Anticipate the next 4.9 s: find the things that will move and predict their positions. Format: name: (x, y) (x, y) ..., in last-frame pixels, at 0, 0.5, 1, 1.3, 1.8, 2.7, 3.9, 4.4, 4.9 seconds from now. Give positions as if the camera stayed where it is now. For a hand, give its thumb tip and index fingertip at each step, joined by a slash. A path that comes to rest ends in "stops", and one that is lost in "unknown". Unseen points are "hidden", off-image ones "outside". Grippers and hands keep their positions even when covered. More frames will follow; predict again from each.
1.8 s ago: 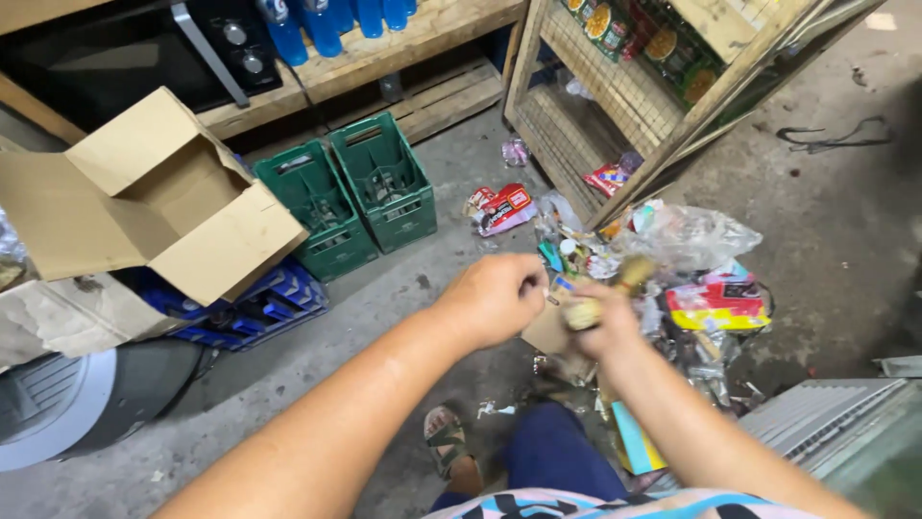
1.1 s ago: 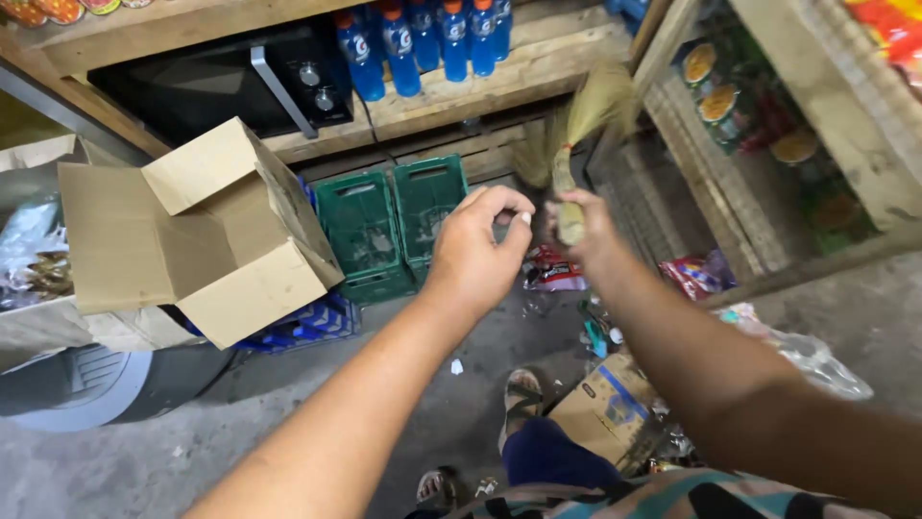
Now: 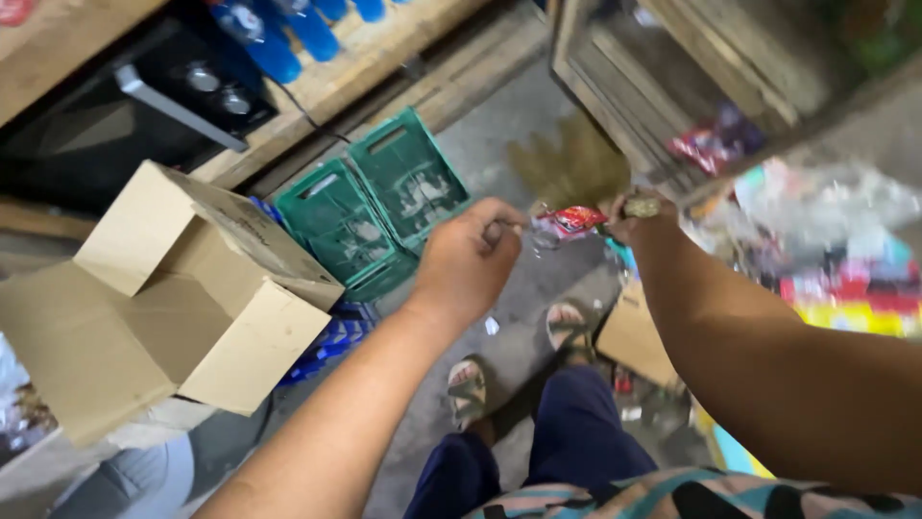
straw broom: (598, 180) (670, 307) (622, 289) (578, 364) (834, 245) (564, 337) (479, 482) (536, 463) (562, 465)
red and white wrapper: (572, 221) (608, 339) (664, 199) stops
left hand: (513, 233)/(516, 224) (547, 297)/(548, 285) (595, 294)/(597, 279) (652, 308)/(652, 294) (688, 339)/(684, 327) (536, 456)/(534, 442) outside outside outside
right hand: (630, 183)/(624, 184) (696, 319)/(693, 315) (563, 388)/(561, 383) (609, 380)/(601, 385) (815, 281)/(816, 273) (574, 347)/(573, 351) outside (477, 469)/(477, 480) (607, 502)/(604, 498)

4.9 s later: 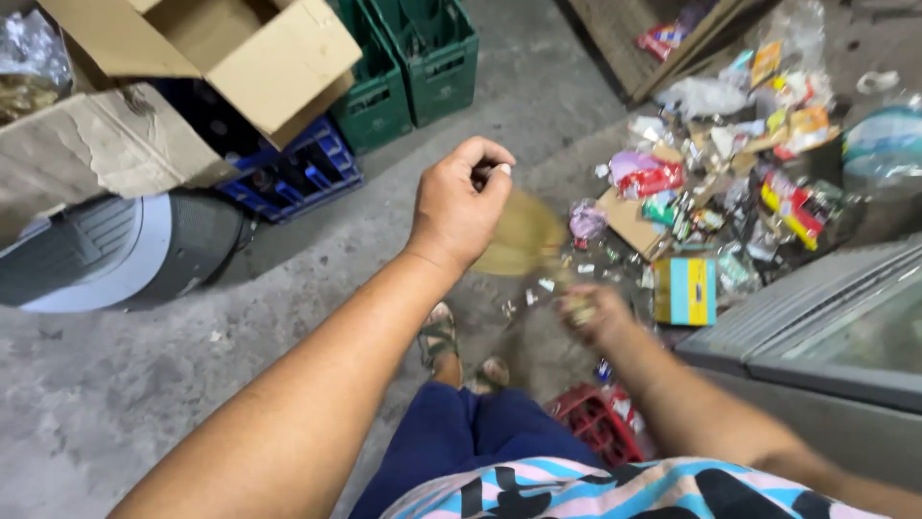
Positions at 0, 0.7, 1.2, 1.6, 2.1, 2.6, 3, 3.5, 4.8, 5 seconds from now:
straw broom: (540, 257) (643, 187) (434, 326) (530, 263) (89, 387) (207, 244) (239, 191) (305, 171) (293, 166) (266, 193)
left hand: (503, 168)/(505, 163) (521, 200)/(523, 196) (426, 223)/(428, 220) (277, 262)/(283, 259) (148, 321)/(159, 309) (85, 334)/(93, 322) (122, 298)/(131, 284) (193, 258)/(199, 249) (273, 203)/(279, 196) (280, 201)/(287, 193)
right hand: (571, 287)/(568, 287) (624, 232)/(623, 232) (482, 382)/(474, 381) (474, 328)/(475, 331) (160, 510)/(162, 510) (254, 282)/(248, 280) (260, 269)/(249, 271) (300, 277)/(294, 267) (276, 240)/(263, 253) (312, 236)/(303, 248)

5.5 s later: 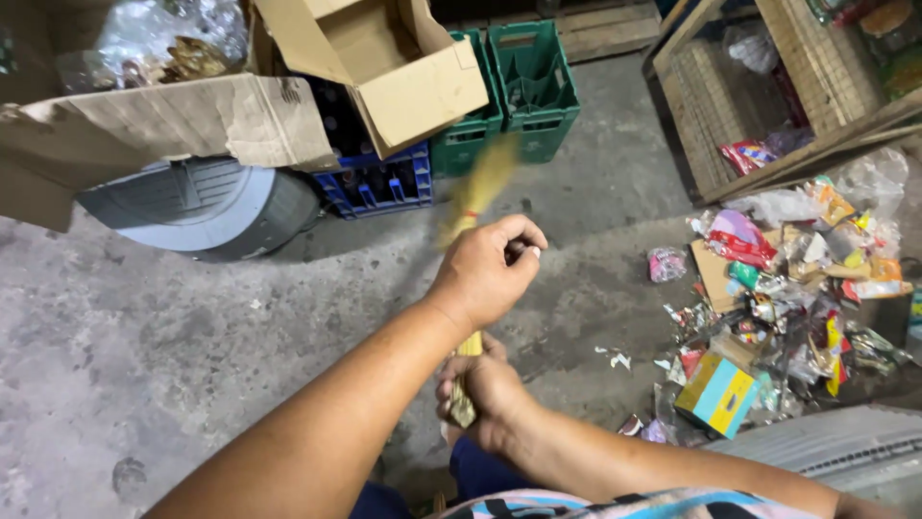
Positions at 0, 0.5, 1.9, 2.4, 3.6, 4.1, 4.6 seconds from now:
straw broom: (468, 219) (562, 217) (636, 205) (623, 202) (709, 63) (748, 113) (682, 76)
green plastic crate: (534, 87) (534, 87) (534, 87) (534, 87) (534, 87) (534, 87) (516, 64)
left hand: (536, 254)/(539, 247) (546, 248)/(549, 240) (573, 181)/(577, 178) (637, 161)/(640, 158) (653, 81)/(653, 80) (609, 84)/(608, 87) (541, 98)/(520, 109)
right hand: (452, 353)/(459, 331) (478, 255)/(461, 259) (567, 219)/(561, 212) (632, 233)/(636, 236) (688, 83)/(688, 86) (698, 99)/(700, 101) (703, 87)/(699, 94)

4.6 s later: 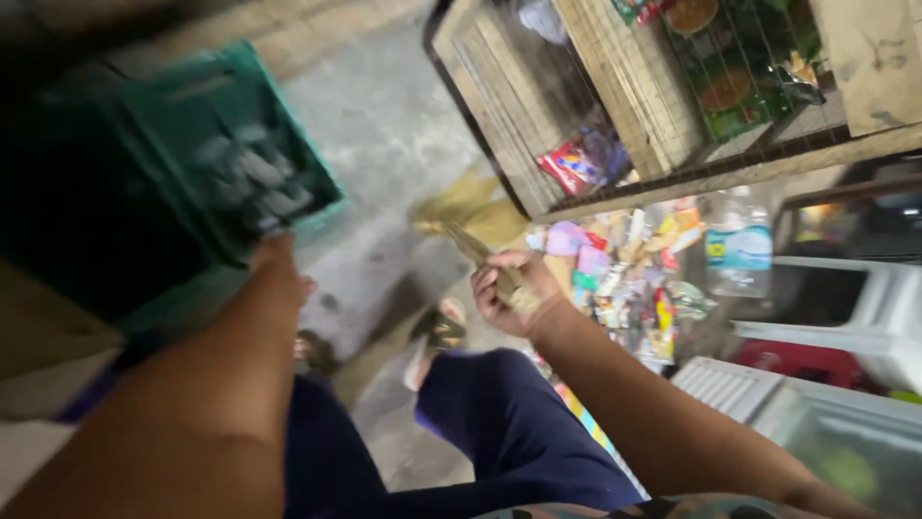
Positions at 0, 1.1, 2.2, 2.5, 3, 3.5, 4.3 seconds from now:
straw broom: (464, 238) (464, 262) (446, 299) (483, 307) (521, 307) (472, 355) (308, 252)
green plastic crate: (238, 156) (386, 142) (350, 164) stops
green plastic crate: (94, 216) hidden (203, 266) (209, 288) (396, 81) (383, 87) (399, 105)
left hand: (286, 228)/(262, 238) (356, 198)/(343, 184) (202, 287)/(183, 284) (270, 284)/(223, 268) (408, 175)/(404, 147) (424, 89)/(428, 49) (256, 332)/(221, 267)
right hand: (495, 256)/(493, 263) (542, 280)/(507, 301) (503, 331)/(482, 340) (532, 355)/(521, 358) (563, 373)/(557, 376) outside/(561, 480) (551, 444)/(505, 360)

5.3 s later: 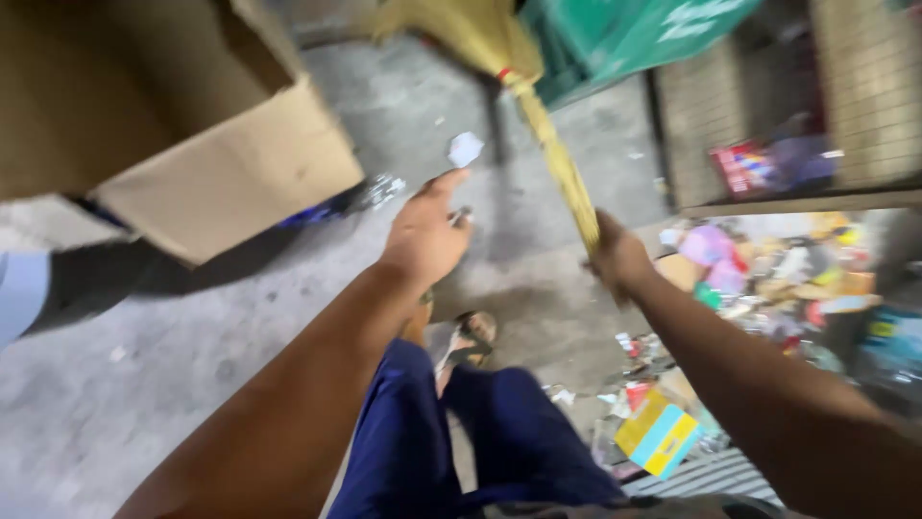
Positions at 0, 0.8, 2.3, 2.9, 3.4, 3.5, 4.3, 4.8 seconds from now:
straw broom: (526, 104) (502, 128) (417, 123) (382, 105) (399, 117) (392, 122) (472, 131) (353, 249)
left hand: (464, 216)/(460, 169) (460, 219)/(465, 172) (405, 221)/(414, 194) (402, 210)/(408, 184) (430, 213)/(434, 184) (422, 215)/(426, 186) (404, 239)/(404, 208) (359, 202)/(326, 166)
right hand: (585, 256)/(593, 210) (591, 287)/(581, 233) (490, 231)/(481, 193) (464, 186)/(455, 156) (459, 184)/(458, 148) (447, 186)/(448, 148) (522, 209)/(539, 168) (361, 288)/(373, 259)

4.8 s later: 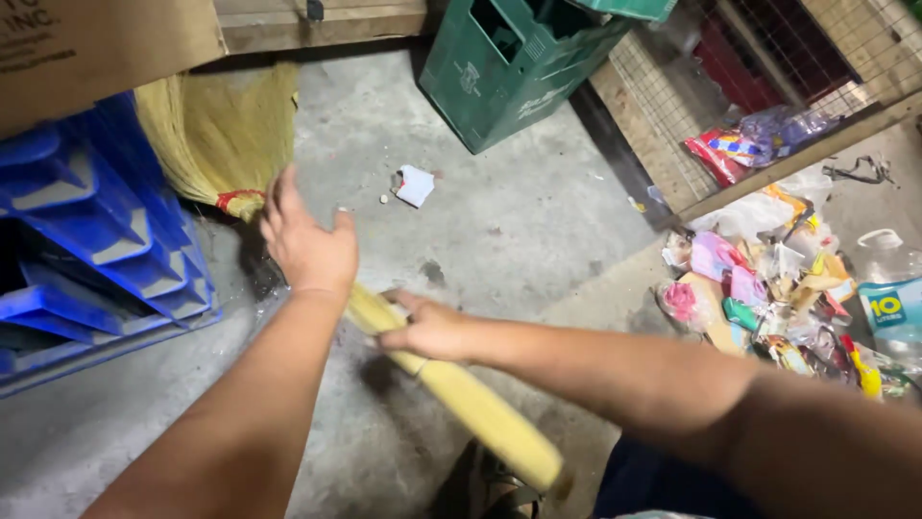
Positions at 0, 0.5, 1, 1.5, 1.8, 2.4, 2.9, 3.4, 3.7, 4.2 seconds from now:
straw broom: (346, 288) (273, 269) (316, 257) (314, 270) (421, 264) (311, 277) (267, 258) (382, 247) (266, 254) (409, 243)
white paper scrap: (413, 185) (413, 185) (413, 185) (413, 185) (518, 222) (489, 228) stops
left hand: (344, 214)/(287, 165) (323, 256)/(268, 223) (348, 262)/(323, 237) (311, 267)/(273, 240) (304, 253)/(264, 224) (296, 255)/(242, 235) (273, 228)/(222, 211) (278, 226)/(230, 211) (278, 223)/(233, 208) (285, 222)/(237, 206)
right hand: (374, 343)/(375, 300) (330, 397)/(336, 373) (326, 385)/(329, 386) (341, 426)/(338, 401) (378, 387)/(388, 375) (341, 407)/(339, 389) (319, 416)/(316, 394) (359, 388)/(364, 369) (314, 404)/(313, 380) (369, 369)/(375, 359)

